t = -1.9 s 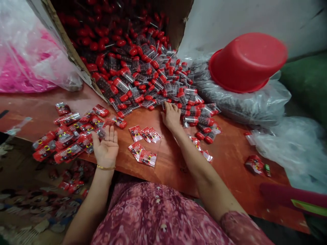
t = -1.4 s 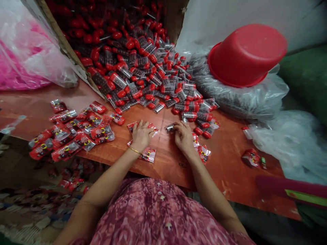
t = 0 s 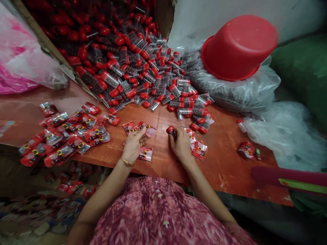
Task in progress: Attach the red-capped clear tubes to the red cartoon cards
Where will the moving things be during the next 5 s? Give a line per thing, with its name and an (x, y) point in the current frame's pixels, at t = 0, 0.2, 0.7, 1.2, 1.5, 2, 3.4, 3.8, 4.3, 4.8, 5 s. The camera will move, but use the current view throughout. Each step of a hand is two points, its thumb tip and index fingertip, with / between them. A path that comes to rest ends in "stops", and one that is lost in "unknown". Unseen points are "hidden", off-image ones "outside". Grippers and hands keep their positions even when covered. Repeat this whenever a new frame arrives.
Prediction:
red-capped clear tube: (172, 132) (169, 138) (162, 145) (161, 146) (160, 145) (161, 147) (155, 138) (156, 136) (151, 131) (147, 134) (125, 129)
red cartoon card: (146, 130) (148, 131) (151, 133) (151, 134) (152, 133) (154, 132) (149, 130) (150, 129) (144, 126) (143, 130) (120, 126)
left hand: (148, 127)/(146, 131) (149, 128)/(147, 132) (152, 132)/(148, 139) (151, 131)/(148, 140) (151, 132)/(150, 141) (155, 132)/(151, 139) (155, 133)/(152, 132) (155, 135)/(154, 136) (152, 131)/(152, 135) (156, 134)/(156, 136) (130, 126)/(134, 129)
right hand: (171, 134)/(171, 130) (173, 136)/(169, 133) (165, 141)/(164, 140) (164, 143)/(163, 142) (163, 144)/(162, 143) (165, 143)/(163, 141) (161, 136)/(161, 133) (162, 136)/(161, 132) (158, 137)/(157, 141) (146, 141)/(153, 146) (164, 121)/(166, 119)

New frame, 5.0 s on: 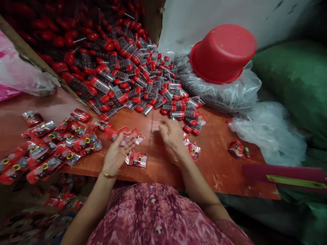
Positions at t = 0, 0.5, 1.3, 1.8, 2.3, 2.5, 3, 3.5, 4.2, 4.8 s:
red-capped clear tube: (117, 137) (89, 133) stops
red cartoon card: (111, 134) (90, 132) stops
red-capped clear tube: hidden (161, 121) (158, 135) (158, 135) (159, 138) (160, 138) (164, 150) (156, 148) (150, 141) (147, 142)
red cartoon card: (136, 136) (136, 136) (141, 135) (140, 138) (140, 138) (142, 136) (146, 137) (144, 138) (142, 132) (140, 133)
left hand: (123, 133)/(127, 136) (86, 143)/(95, 136) (137, 138)/(139, 133) (142, 141)/(141, 148) (142, 137)/(140, 144) (144, 137)/(141, 143) (148, 137)/(146, 146) (151, 142)/(150, 145) stops
right hand: (157, 125)/(159, 123) (159, 117)/(168, 110) (143, 137)/(141, 137) (146, 142)/(148, 151) (164, 142)/(158, 140) (159, 139)/(165, 139) (162, 152)/(161, 147) (155, 150)/(154, 148) (153, 145)/(154, 144) (149, 145)/(149, 143)

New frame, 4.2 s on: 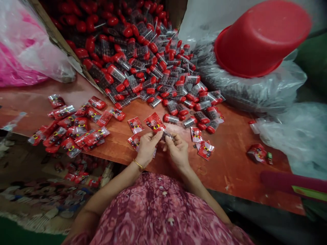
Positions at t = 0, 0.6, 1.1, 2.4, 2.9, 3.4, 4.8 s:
red-capped clear tube: (163, 132) (159, 133) (148, 131) hidden hidden hidden hidden
red cartoon card: (155, 123) (152, 124) (141, 126) hidden hidden hidden hidden
red-capped clear tube: (171, 119) (171, 119) (171, 119) (172, 128) (172, 128) (172, 128) (172, 142)
red cartoon card: (135, 125) (135, 125) (135, 125) (138, 118) (141, 117) (154, 119) (151, 128)
left hand: (164, 132)/(164, 135) (164, 131)/(163, 137) (154, 127)/(155, 129) (157, 135)/(156, 132) (144, 117)/(146, 118) (154, 118)/(155, 118) (155, 126)/(152, 131)
right hand: (166, 136)/(166, 136) (161, 136)/(160, 135) (152, 139)/(150, 135) (163, 137)/(162, 133) (164, 136)/(162, 134) (166, 129)/(163, 127) (176, 142)/(170, 142)

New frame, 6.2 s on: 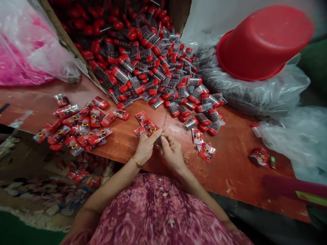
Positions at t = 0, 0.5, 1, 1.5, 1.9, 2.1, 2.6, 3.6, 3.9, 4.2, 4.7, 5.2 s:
red-capped clear tube: (156, 137) (157, 137) (155, 133) (157, 133) (153, 135) (141, 135) (61, 146) hidden hidden hidden hidden hidden
red cartoon card: (150, 128) (151, 130) (147, 126) (151, 127) (149, 130) (136, 130) (64, 138) hidden hidden hidden hidden hidden
red-capped clear tube: hidden hidden hidden hidden hidden hidden hidden (178, 112) (174, 123) (174, 126) (177, 127) (177, 127)
red cartoon card: (154, 138) (154, 138) (154, 138) (154, 138) (154, 138) (154, 138) (154, 138) (154, 138) (154, 138) (152, 135) (152, 133) (157, 128)
pile of tubes with cartoon cards: (76, 128) (76, 128) (76, 128) (76, 128) (76, 128) (76, 128) (76, 128) (71, 123) (67, 127) stops
right hand: (161, 138)/(157, 136) (160, 138)/(159, 137) (159, 138)/(157, 135) (160, 137)/(156, 136) (156, 140)/(156, 141) (151, 138)/(155, 143) (162, 134)/(161, 141) (174, 114)/(173, 106) (175, 128)/(171, 120) (169, 132)/(166, 128) (166, 136)/(163, 133) (160, 132)/(157, 135)

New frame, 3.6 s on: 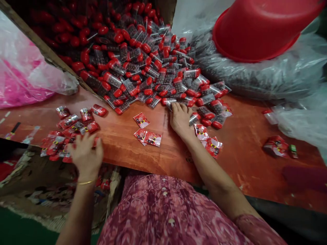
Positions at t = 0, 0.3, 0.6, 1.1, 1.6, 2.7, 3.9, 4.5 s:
red-capped clear tube: (176, 109) (173, 121) (172, 125) (176, 125) (176, 125) (176, 125) (184, 132) (174, 148)
red cartoon card: (154, 139) (155, 139) (152, 135) (152, 134) (154, 128) (154, 135) (148, 132) (159, 137)
red cartoon card: hidden hidden hidden hidden hidden (164, 124) (157, 132) (157, 132)
left hand: (104, 139)/(104, 135) (155, 139)/(152, 135) (151, 136)/(152, 135) (153, 134)/(152, 134) (153, 131)/(154, 131) (160, 133)/(159, 129) (151, 126)/(151, 130) (161, 134)/(161, 134)
right hand: (172, 111)/(171, 103) (175, 126)/(171, 118) (168, 131)/(166, 127) (166, 135)/(162, 133) (158, 133)/(156, 136) (172, 125)/(169, 132) (181, 136)/(179, 131) (171, 153)/(169, 151)

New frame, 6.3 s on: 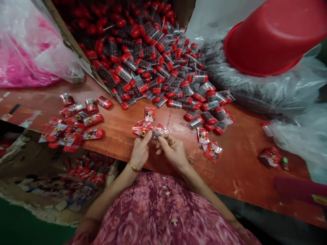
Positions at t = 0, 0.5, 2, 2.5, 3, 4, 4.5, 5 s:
red-capped clear tube: (150, 133) (115, 129) hidden hidden hidden hidden hidden hidden
red cartoon card: (139, 131) (110, 130) hidden hidden hidden hidden hidden hidden
red-capped clear tube: (196, 122) (196, 122) (196, 122) (198, 120) (190, 122) (179, 132) (176, 144) (174, 139)
left hand: (154, 131)/(153, 133) (118, 124)/(125, 125) (171, 127)/(170, 131) (169, 126)/(165, 126) (161, 124)/(159, 127) (157, 121)/(156, 124) (163, 126)/(161, 127) (171, 132)/(166, 130)
right hand: (158, 137)/(158, 142) (153, 134)/(157, 135) (173, 128)/(170, 134) (189, 119)/(197, 121) (183, 122)/(194, 121) (177, 136)/(182, 130) (181, 147)/(176, 147) (178, 139)/(171, 138)

